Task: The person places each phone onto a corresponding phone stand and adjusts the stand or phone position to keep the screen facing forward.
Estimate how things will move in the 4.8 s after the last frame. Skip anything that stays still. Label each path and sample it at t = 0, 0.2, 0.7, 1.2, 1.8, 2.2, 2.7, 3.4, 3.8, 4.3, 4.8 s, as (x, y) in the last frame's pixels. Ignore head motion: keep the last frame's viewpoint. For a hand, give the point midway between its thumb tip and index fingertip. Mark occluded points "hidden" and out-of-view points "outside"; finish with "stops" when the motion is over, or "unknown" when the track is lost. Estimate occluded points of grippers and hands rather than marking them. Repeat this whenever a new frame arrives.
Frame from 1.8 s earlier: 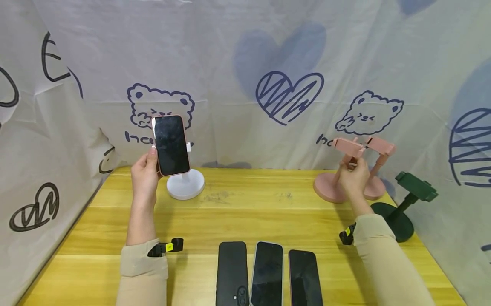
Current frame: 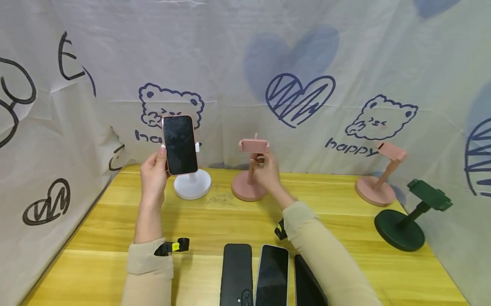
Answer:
pink phone stand: (251, 171) (243, 170) (230, 169) stops
left hand: (171, 150) (171, 150) (171, 149) (157, 145) (207, 141) (217, 144) stops
right hand: (250, 155) (242, 155) (229, 154) (229, 155) (229, 156) (228, 156) (228, 156) (229, 156) (230, 157) (233, 176) (231, 224)

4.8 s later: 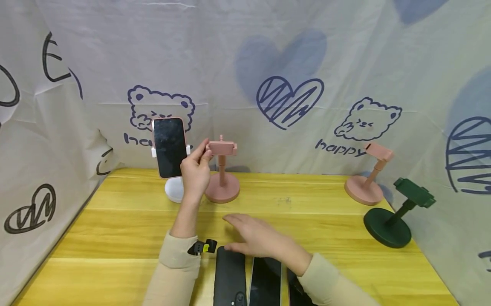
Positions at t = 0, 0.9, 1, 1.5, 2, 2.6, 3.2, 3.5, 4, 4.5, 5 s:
pink phone stand: (222, 171) (223, 170) (222, 170) (222, 171) (222, 171) (223, 172) (225, 172) (225, 173) (224, 170) (228, 151) (228, 151)
black phone: (230, 280) (228, 279) (228, 279) (230, 282) (228, 280) (234, 279) (245, 268) (250, 236) (257, 187) (258, 177) (258, 179)
left hand: (210, 145) (209, 144) (210, 144) (209, 144) (210, 144) (210, 145) (210, 144) (210, 144) (210, 145) (212, 142) (247, 166)
right hand: (223, 227) (223, 262) (223, 261) (223, 252) (223, 265) (228, 255) (248, 233) (262, 207) (277, 176) (278, 170) (275, 171)

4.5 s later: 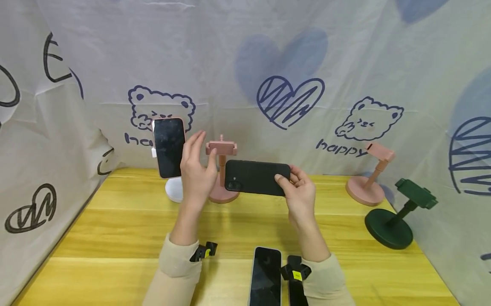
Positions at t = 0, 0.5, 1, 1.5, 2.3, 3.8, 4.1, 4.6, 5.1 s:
black phone: (258, 178) (258, 179) (258, 178) (261, 176) (264, 170) (272, 171) (271, 170) (270, 171) (267, 159)
left hand: (212, 142) (246, 166) (246, 170) (247, 168) (251, 164) (255, 162) (230, 147) (210, 145) (210, 146)
right hand: (278, 170) (275, 171) (273, 175) (277, 169) (273, 174) (270, 174) (271, 175) (271, 175) (267, 163)

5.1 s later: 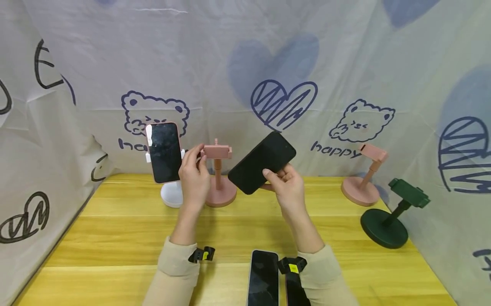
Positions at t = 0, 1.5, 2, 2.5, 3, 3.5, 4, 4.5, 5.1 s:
black phone: (262, 162) (226, 127) (226, 127) (226, 129) (226, 129) (226, 130) (224, 130) (222, 131) (217, 133)
right hand: (262, 166) (229, 131) (229, 135) (231, 137) (231, 137) (231, 138) (229, 136) (227, 135) (221, 132)

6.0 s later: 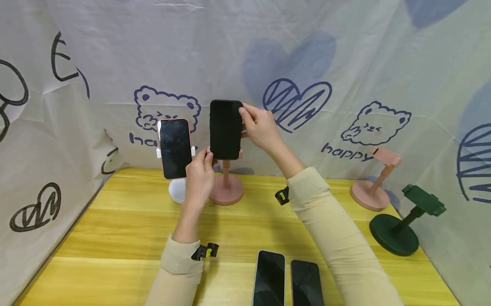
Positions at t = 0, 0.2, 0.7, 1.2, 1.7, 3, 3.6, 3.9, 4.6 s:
black phone: (226, 129) (226, 129) (226, 130) (226, 130) (225, 132) (227, 136) (226, 139) (225, 142) (224, 149)
right hand: (237, 110) (237, 110) (238, 111) (238, 112) (239, 114) (239, 119) (238, 122) (238, 124) (236, 131)

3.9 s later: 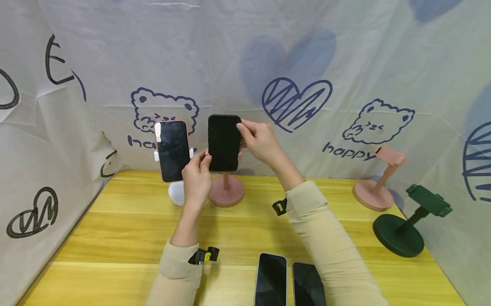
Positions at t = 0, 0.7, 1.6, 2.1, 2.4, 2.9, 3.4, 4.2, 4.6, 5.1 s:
pink phone stand: (381, 180) (381, 180) (381, 180) (381, 180) (381, 180) (384, 177) (381, 178) (355, 181) (329, 181) (295, 180)
right hand: (236, 125) (234, 132) (241, 133) (297, 145) (336, 157) (375, 170) (378, 170) (355, 168) (329, 165) (295, 162)

